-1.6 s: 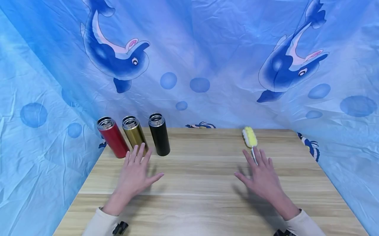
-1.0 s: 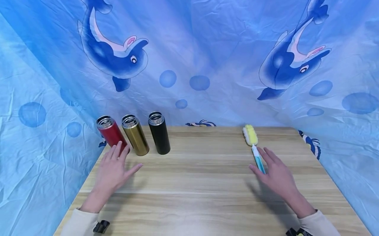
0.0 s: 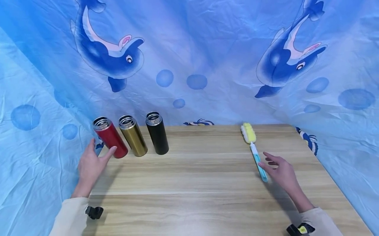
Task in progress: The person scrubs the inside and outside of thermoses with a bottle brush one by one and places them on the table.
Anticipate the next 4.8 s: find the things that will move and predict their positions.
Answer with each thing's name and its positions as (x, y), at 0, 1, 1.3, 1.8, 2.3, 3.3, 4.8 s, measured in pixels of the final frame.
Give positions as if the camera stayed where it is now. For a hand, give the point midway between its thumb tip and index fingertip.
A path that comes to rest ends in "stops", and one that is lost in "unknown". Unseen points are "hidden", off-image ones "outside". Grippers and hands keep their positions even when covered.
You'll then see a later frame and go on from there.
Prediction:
red thermos: (111, 138) (111, 138) (111, 138) (111, 138) (111, 138) (111, 138) (110, 154)
bottle brush with yellow sponge and teal handle: (255, 150) (255, 150) (255, 150) (252, 148) (252, 147) (261, 142) (269, 138)
left hand: (98, 143) (103, 140) (103, 139) (103, 139) (102, 139) (102, 138) (104, 155)
right hand: (260, 158) (258, 162) (258, 164) (259, 167) (263, 165) (277, 152) (300, 137)

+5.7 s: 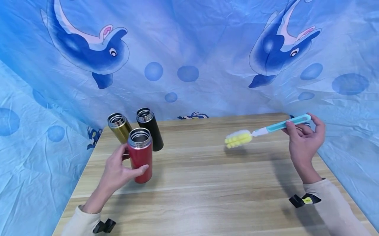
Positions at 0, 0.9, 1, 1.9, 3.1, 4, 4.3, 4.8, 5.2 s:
red thermos: (141, 157) (167, 153) (169, 152) (179, 149) (181, 151) (181, 154) stops
bottle brush with yellow sponge and teal handle: (266, 130) (263, 126) (262, 125) (254, 110) (243, 98) (233, 106) (232, 106) (228, 109) (225, 112)
left hand: (136, 155) (163, 152) (165, 151) (175, 149) (179, 150) (180, 152) stops
right hand: (297, 118) (291, 109) (290, 107) (284, 82) (279, 66) (265, 74) (262, 74) (255, 78) (251, 80)

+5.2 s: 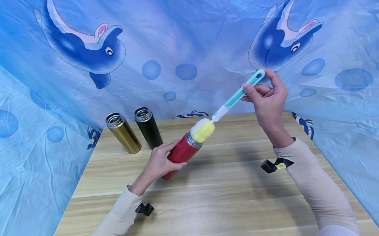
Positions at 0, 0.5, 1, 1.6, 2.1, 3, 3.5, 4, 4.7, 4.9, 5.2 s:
bottle brush with yellow sponge and teal handle: (223, 111) (220, 113) (219, 114) (215, 116) (214, 118) (212, 121) (209, 122) (206, 126) (199, 134) stops
right hand: (249, 78) (245, 81) (241, 83) (237, 84) (234, 87) (232, 91) (228, 92) (224, 98) (216, 112) stops

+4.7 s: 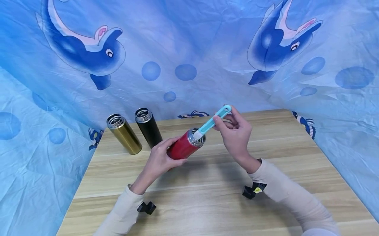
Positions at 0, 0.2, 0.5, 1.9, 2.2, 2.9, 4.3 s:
right hand: (215, 112) (215, 112) (217, 111) (217, 115) (214, 117) (210, 122) (218, 116)

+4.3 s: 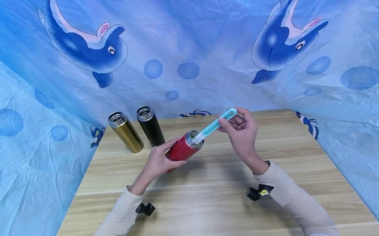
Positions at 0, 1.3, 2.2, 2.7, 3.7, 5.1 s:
red thermos: (182, 150) (179, 151) (178, 151) (177, 151) stops
bottle brush with yellow sponge and teal handle: (200, 137) (205, 132) (211, 129) (214, 128) (221, 126) (226, 123)
left hand: (180, 151) (176, 152) (175, 153) stops
right hand: (221, 115) (230, 108) (240, 104) (245, 104) (255, 101) (264, 102)

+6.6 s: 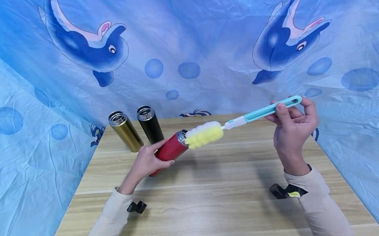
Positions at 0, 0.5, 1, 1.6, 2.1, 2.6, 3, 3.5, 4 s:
bottle brush with yellow sponge and teal handle: (241, 121) (233, 129) (229, 129) (225, 123) (225, 119) (229, 117) (232, 119) (235, 123) (240, 125)
left hand: (167, 152) (169, 152) (171, 154) (171, 155) (172, 156) (173, 156) (173, 157) (172, 154) (171, 152)
right hand: (283, 102) (270, 105) (266, 106) (262, 103) (261, 103) (264, 103) (266, 103) (268, 105) (273, 105)

